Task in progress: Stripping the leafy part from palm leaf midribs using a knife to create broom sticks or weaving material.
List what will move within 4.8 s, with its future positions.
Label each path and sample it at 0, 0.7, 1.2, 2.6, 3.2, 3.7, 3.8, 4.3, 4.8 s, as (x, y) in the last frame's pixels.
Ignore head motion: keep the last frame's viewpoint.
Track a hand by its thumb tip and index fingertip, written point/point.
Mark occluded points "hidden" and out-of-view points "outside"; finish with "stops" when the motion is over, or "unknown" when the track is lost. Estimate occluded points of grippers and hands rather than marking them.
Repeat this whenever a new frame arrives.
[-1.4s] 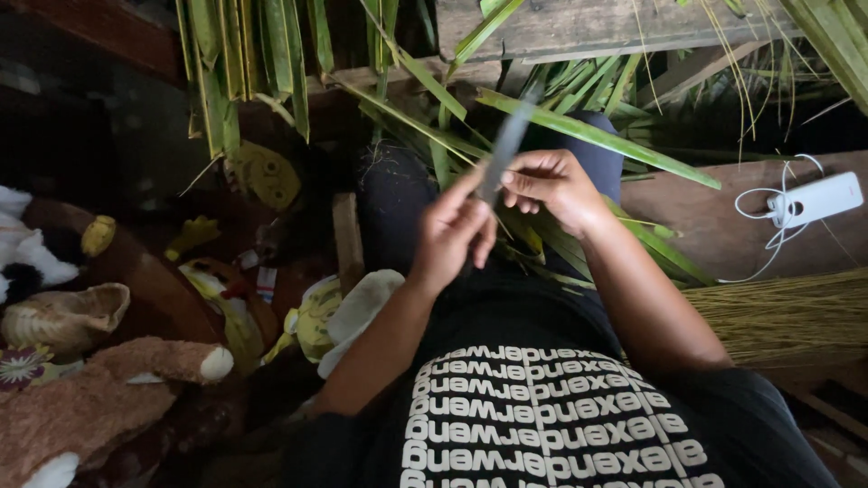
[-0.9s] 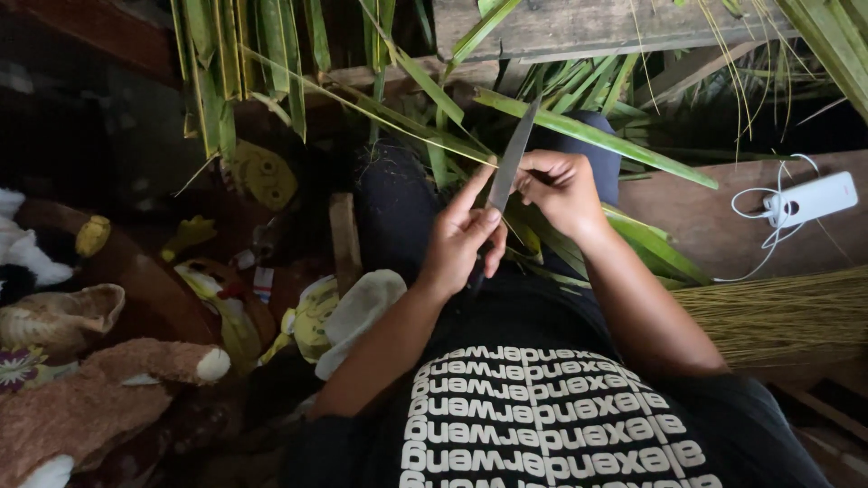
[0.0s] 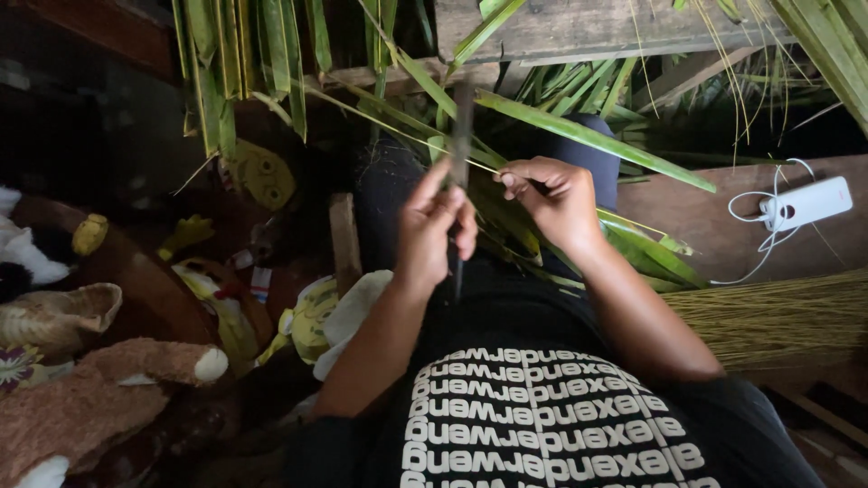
knife with black handle: (460, 187) (482, 184) (426, 186) (422, 166) (506, 193) (495, 187) (470, 185) (500, 198) (496, 194)
thin palm leaf midrib: (404, 134) (398, 127) (396, 135) (368, 131) (376, 109) (375, 113) (376, 117) (385, 104) (380, 105)
left hand: (456, 192)/(448, 151) (478, 204)/(468, 157) (422, 180)/(402, 141) (422, 178)/(403, 137) (497, 211)/(487, 158) (493, 204)/(486, 160) (467, 190)/(465, 156) (493, 214)/(487, 160) (491, 211)/(490, 162)
right hand: (505, 180)/(500, 177) (497, 178)/(490, 174) (502, 180)/(495, 176) (520, 190)/(513, 186) (520, 187)/(509, 181) (509, 185)/(502, 177) stops

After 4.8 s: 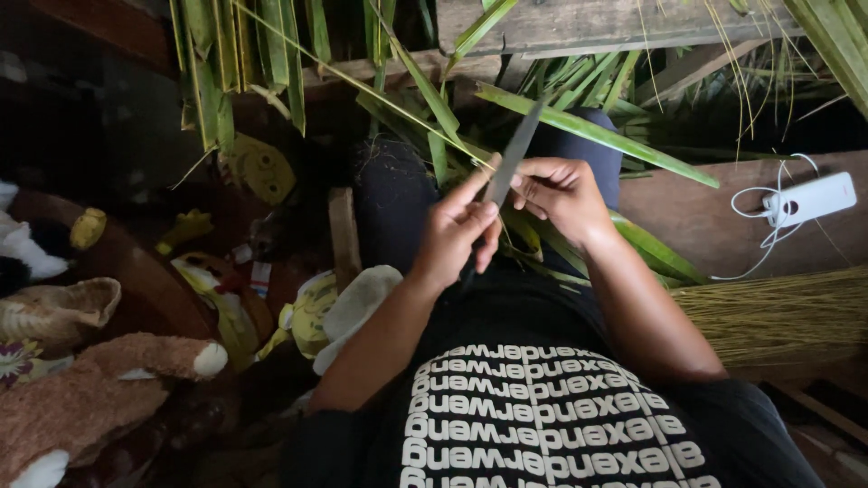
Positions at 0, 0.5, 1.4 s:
knife with black handle: (498, 190) (492, 188) (473, 182)
left hand: (492, 207)/(492, 157) (489, 207)/(477, 153) (471, 189)/(462, 147)

